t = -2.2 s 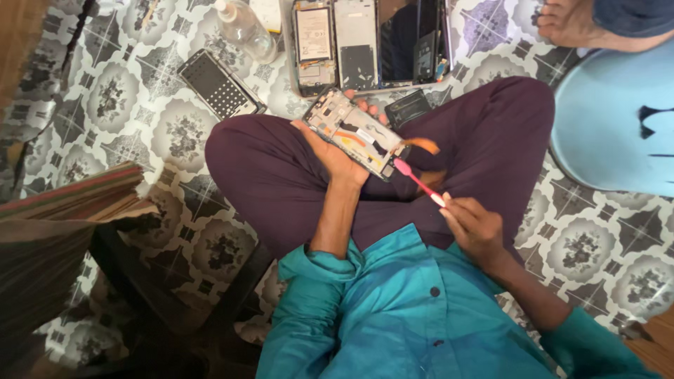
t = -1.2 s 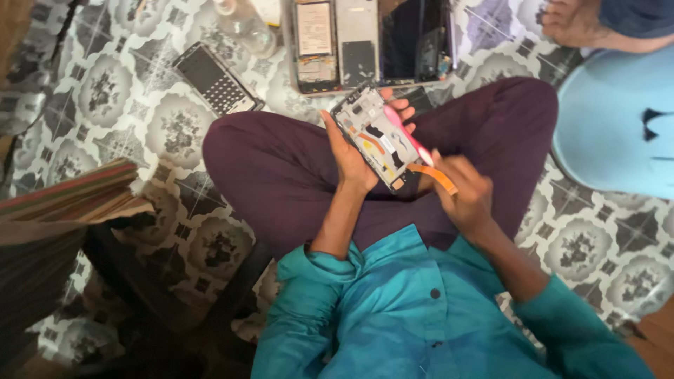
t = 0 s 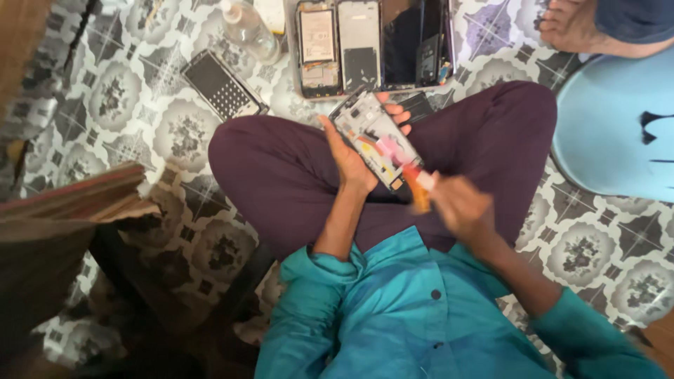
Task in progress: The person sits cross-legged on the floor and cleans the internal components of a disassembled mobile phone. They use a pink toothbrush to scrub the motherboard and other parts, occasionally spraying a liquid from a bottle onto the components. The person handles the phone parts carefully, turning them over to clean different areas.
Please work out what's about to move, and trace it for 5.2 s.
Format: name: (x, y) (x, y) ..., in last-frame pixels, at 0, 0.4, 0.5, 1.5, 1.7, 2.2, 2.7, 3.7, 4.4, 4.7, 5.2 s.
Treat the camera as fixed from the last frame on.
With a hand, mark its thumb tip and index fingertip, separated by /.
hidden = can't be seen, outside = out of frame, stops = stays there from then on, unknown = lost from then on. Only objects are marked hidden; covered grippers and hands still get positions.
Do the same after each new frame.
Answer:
disassembled phone frame with orange ribbon cable: (376, 139) (369, 133) (371, 133) (377, 139) (368, 135) (365, 133) (359, 136) (362, 136) (363, 133) (370, 139) (383, 144)
pink toothbrush: (421, 177) (436, 179) (438, 182) (467, 152) (482, 154) (447, 179) (427, 195) (431, 193) (447, 189) (418, 148) (415, 129)
left hand: (318, 115)/(383, 96) (311, 120)/(374, 92) (313, 116)/(377, 91) (318, 112)/(387, 95) (307, 117)/(371, 89) (304, 121)/(367, 91) (291, 128)/(353, 94) (294, 127)/(355, 94) (297, 124)/(357, 91) (308, 123)/(369, 97) (326, 114)/(391, 95)
right hand: (435, 193)/(433, 187) (448, 195)/(449, 186) (451, 195)/(451, 185) (485, 156)/(483, 141) (496, 160)/(497, 145) (467, 183)/(464, 176) (444, 205)/(441, 203) (443, 205)/(444, 196) (458, 198)/(459, 184) (431, 165)/(432, 151) (428, 148)/(427, 131)

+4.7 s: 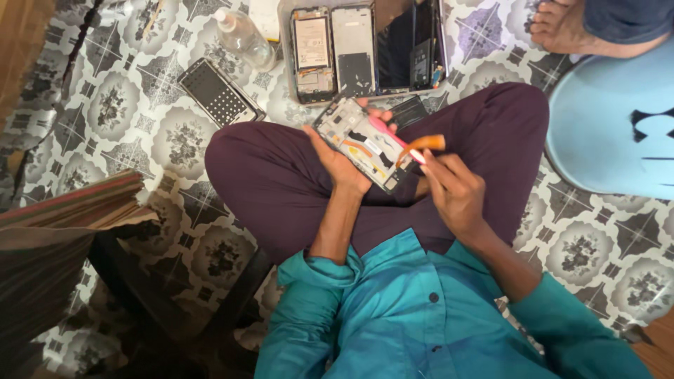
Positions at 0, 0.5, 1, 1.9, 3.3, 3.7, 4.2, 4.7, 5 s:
disassembled phone frame with orange ribbon cable: (364, 143) (377, 148) (381, 152) (381, 147) (376, 146) (370, 144) (375, 147) (381, 150) (384, 150)
pink toothbrush: (412, 152) (408, 132) (409, 133) (381, 160) (399, 164) (456, 145) (422, 128) (420, 112) (418, 111)
left hand: (302, 129)/(363, 102) (321, 120)/(384, 100) (325, 120)/(391, 104) (327, 121)/(391, 106) (318, 121)/(382, 103) (310, 125)/(371, 102) (319, 123)/(381, 105) (328, 120)/(393, 108) (330, 120)/(388, 108)
right hand: (425, 168)/(425, 154) (421, 151)/(420, 134) (421, 153)/(421, 135) (404, 178)/(394, 162) (414, 182)/(410, 171) (463, 168)/(460, 155) (404, 165)/(424, 144) (400, 152)/(419, 122) (396, 156)/(418, 120)

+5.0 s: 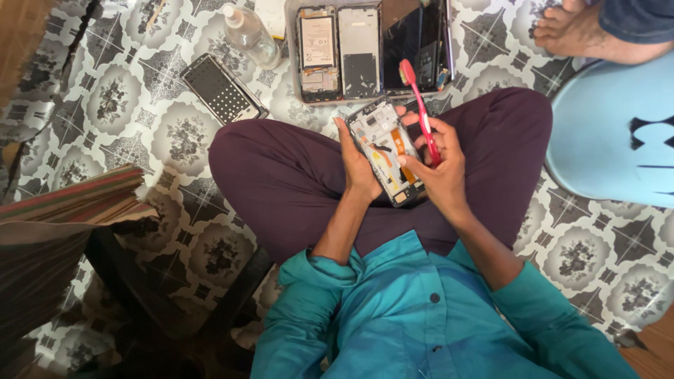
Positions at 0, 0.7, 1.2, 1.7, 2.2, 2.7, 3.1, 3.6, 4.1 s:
disassembled phone frame with orange ribbon cable: (389, 152) (401, 154) (413, 134) (409, 134) (413, 131) (413, 131) (416, 130) (407, 139) (402, 138)
pink toothbrush: (423, 114) (417, 107) (438, 90) (435, 92) (442, 90) (442, 89) (446, 88) (432, 97) (435, 83)
left hand: (335, 120)/(394, 109) (353, 118)/(401, 114) (414, 155)/(389, 119) (411, 151)/(404, 146) (406, 147)/(402, 144) (417, 159)/(415, 153) (401, 145)/(398, 137) (393, 131)/(374, 111) (412, 147)/(406, 131)
right hand: (400, 158)/(423, 122) (403, 139)/(403, 134) (422, 121)/(421, 119) (418, 124)/(418, 123) (423, 121)/(423, 120) (422, 121)/(422, 118) (424, 120)/(424, 119) (414, 128)/(412, 126) (432, 115)/(429, 109)

